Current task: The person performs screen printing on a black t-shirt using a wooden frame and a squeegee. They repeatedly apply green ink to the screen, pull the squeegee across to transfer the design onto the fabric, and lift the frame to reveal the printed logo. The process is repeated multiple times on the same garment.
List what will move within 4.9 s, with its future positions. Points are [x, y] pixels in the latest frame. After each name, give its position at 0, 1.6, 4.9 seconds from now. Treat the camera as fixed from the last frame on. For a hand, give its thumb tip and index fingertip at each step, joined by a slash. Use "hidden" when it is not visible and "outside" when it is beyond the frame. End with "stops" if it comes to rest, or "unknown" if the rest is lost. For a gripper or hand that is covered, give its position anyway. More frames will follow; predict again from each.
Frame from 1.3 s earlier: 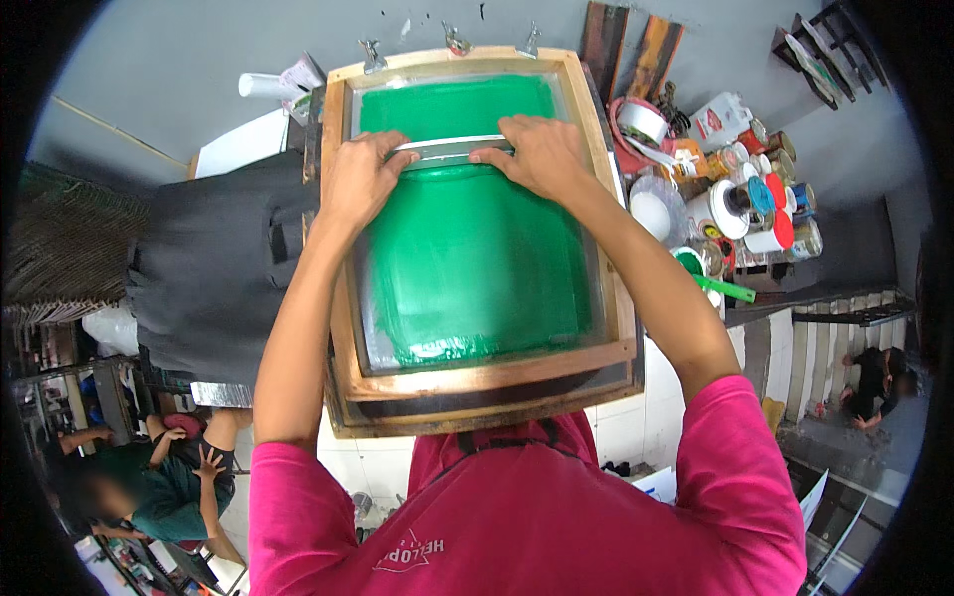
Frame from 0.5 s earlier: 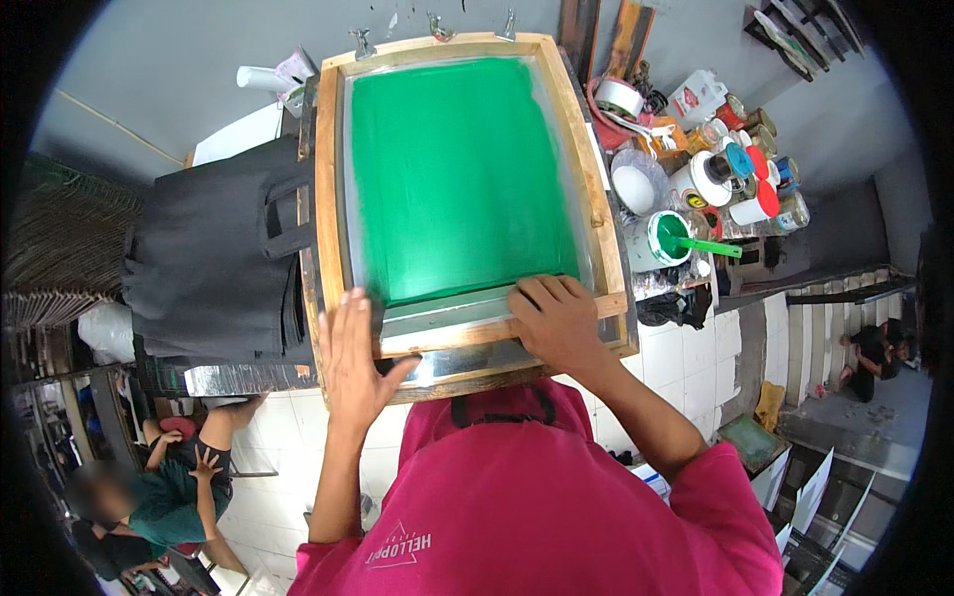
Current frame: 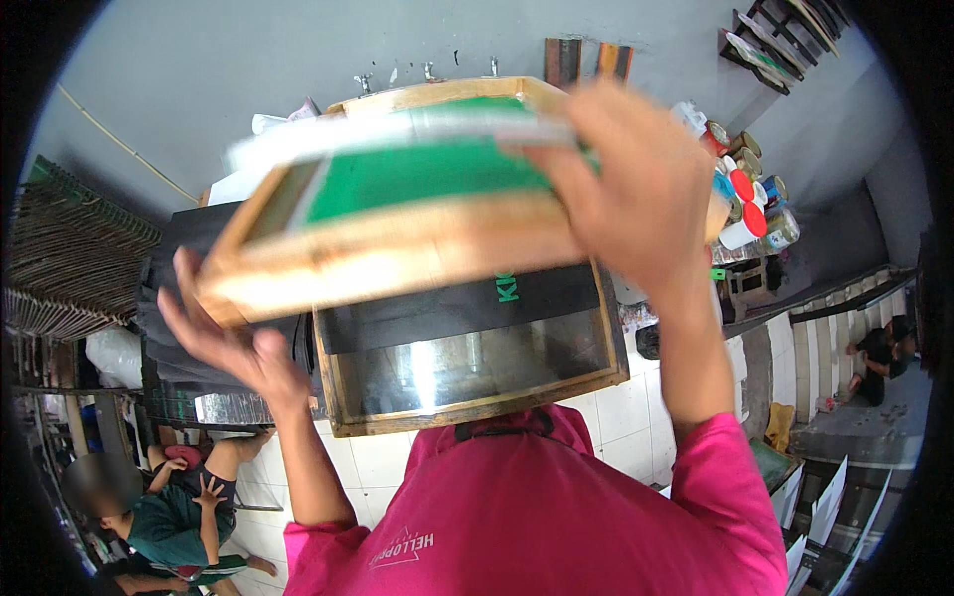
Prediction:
black fabric tote bag: [194, 276] [227, 294] [442, 247]
left hand: [288, 318]/[186, 284] [295, 335]/[277, 313] [549, 191]/[519, 140]

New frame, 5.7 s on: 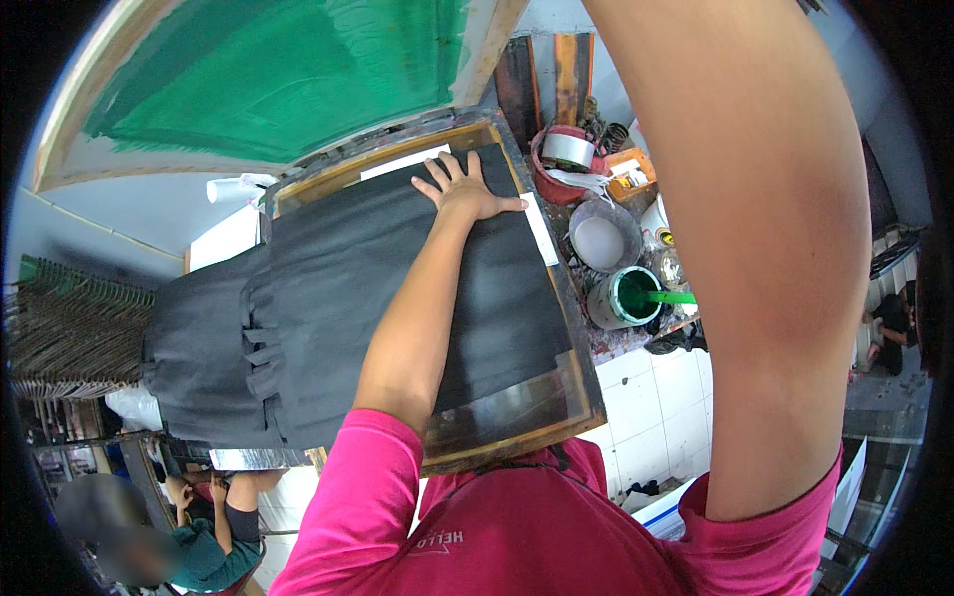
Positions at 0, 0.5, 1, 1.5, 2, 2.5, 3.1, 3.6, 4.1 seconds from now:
wooden screen printing frame with green mesh: hidden [376, 272] [409, 275] [420, 280] [406, 283] [406, 283] [406, 283] [406, 283] [325, 219]
metal squeegee: hidden [309, 304] [399, 372] [376, 276] [352, 148] [364, 187] [391, 324] [413, 401] [199, 180]
black fabric tote bag: [417, 291] [430, 425] stops
left hand: [526, 205]/[468, 150] [340, 438]/[367, 424] [430, 432]/[437, 457] [431, 437]/[438, 468] [400, 446]/[418, 440] [334, 199]/[326, 190] [354, 340]/[347, 329] [387, 441]/[336, 399] [271, 346]/[215, 315]

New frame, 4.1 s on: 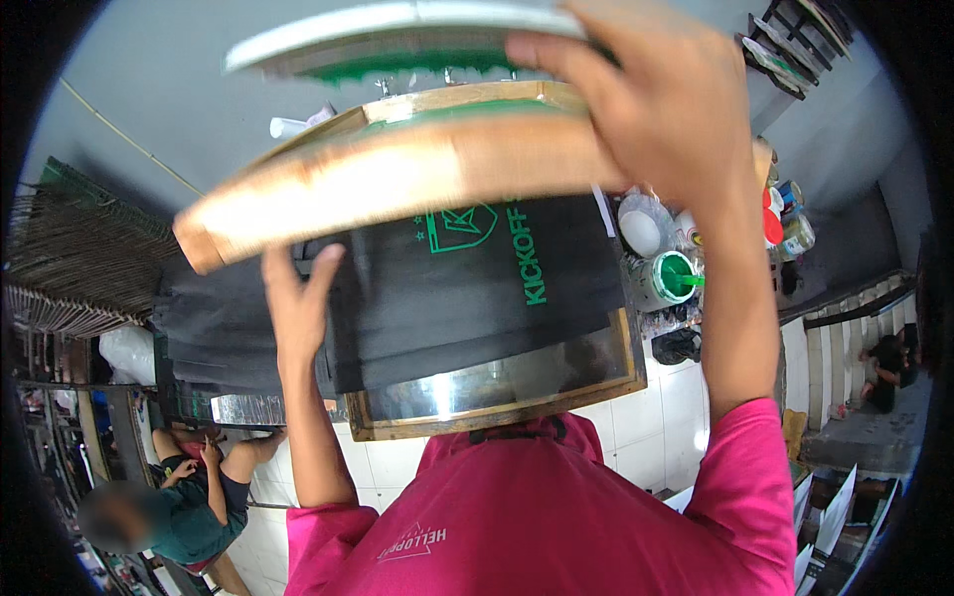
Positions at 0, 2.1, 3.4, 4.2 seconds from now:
wooden screen printing frame with green mesh: [432, 149] [429, 18] [473, 243] [473, 243]
metal squeegee: [417, 37] hidden [427, 121] [439, 189]
black fabric tote bag: [224, 320] [482, 247] hidden hidden
left hand: [342, 269]/[277, 234] [570, 134]/[520, 105] [462, 400]/[488, 403] [407, 198]/[398, 195]
right hand: [545, 69]/[552, 43] outside [452, 121]/[461, 106] [460, 195]/[489, 174]

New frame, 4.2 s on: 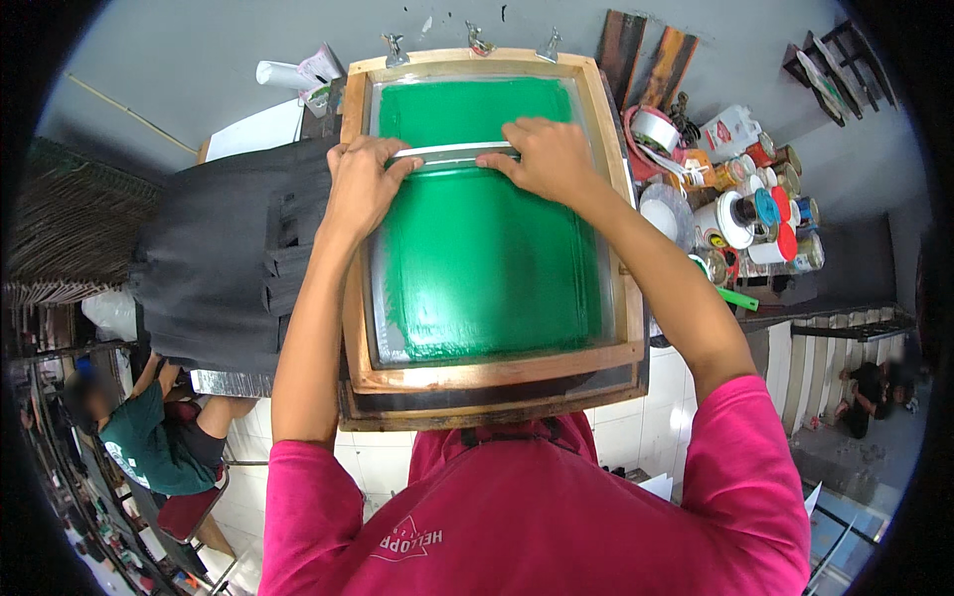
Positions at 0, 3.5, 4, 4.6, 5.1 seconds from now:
wooden screen printing frame with green mesh: [486, 216] outside [492, 211] [483, 213] [485, 213]
metal squeegee: [455, 153] hidden [482, 324] [460, 261] [449, 63]
black fabric tote bag: [212, 261] [510, 234] hidden hidden hidden
left hand: [416, 161]/[405, 155] [626, 125]/[573, 75] [484, 384]/[487, 397] [486, 387]/[483, 414] [465, 402]/[487, 398]

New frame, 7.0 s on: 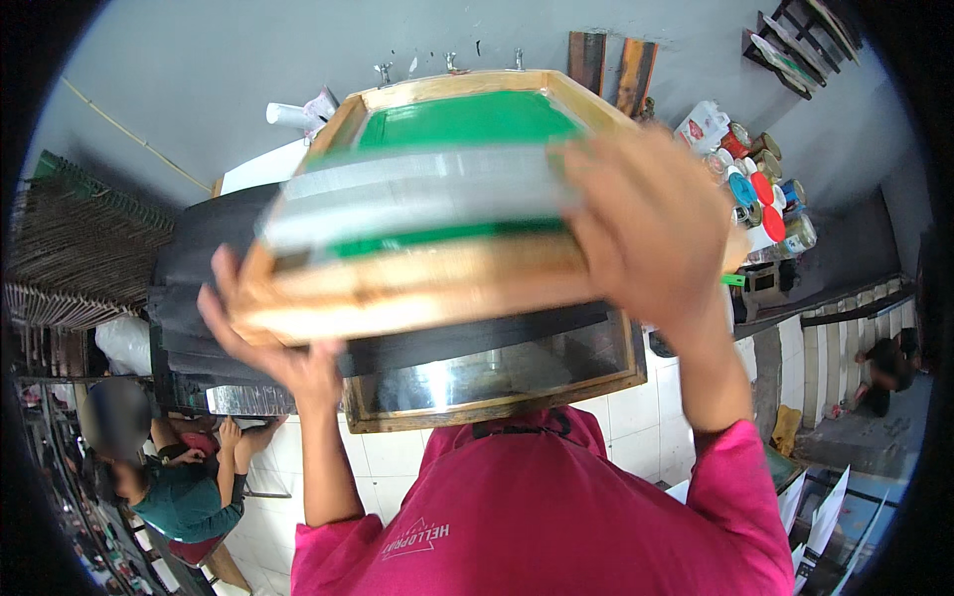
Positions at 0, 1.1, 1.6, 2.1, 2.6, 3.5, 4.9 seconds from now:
wooden screen printing frame with green mesh: [462, 186] hidden hidden outside [487, 219] [480, 227] [480, 227]
metal squeegee: [440, 197] hidden hidden hidden [478, 306] [440, 97] [476, 342]
black fabric tote bag: [201, 276] [457, 251] [470, 237] [474, 234] hidden hidden hidden
left hand: [344, 331]/[210, 285] [534, 180]/[492, 136] [587, 180]/[541, 128] [591, 144]/[539, 100] [482, 377]/[494, 386] [479, 398]/[503, 397] [438, 382]/[419, 333]

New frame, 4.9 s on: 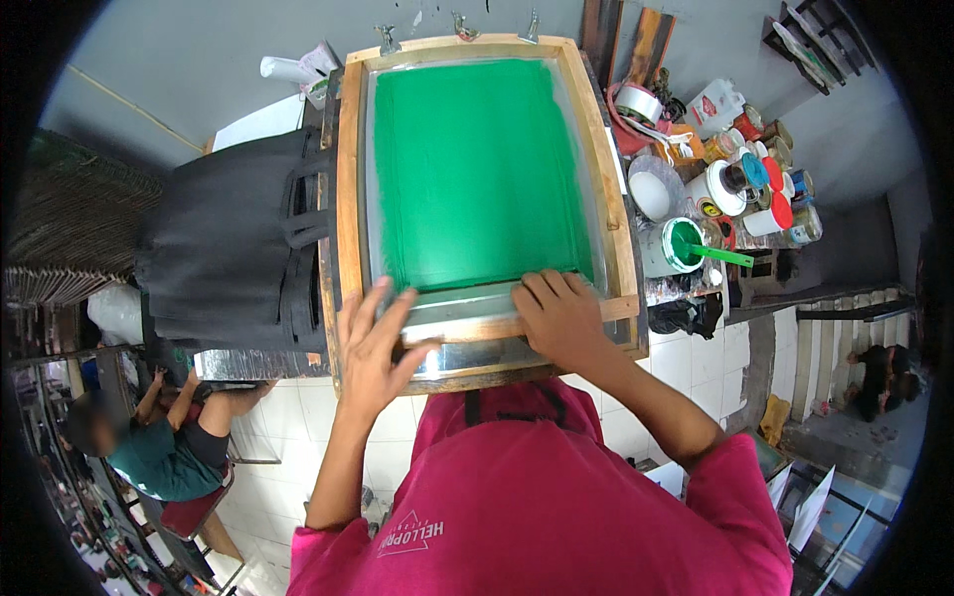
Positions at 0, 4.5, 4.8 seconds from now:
black fabric tote bag: [221, 246] [473, 198] [480, 194]
left hand: [429, 348]/[409, 295] [593, 144]/[543, 87] [593, 95]/[545, 54]

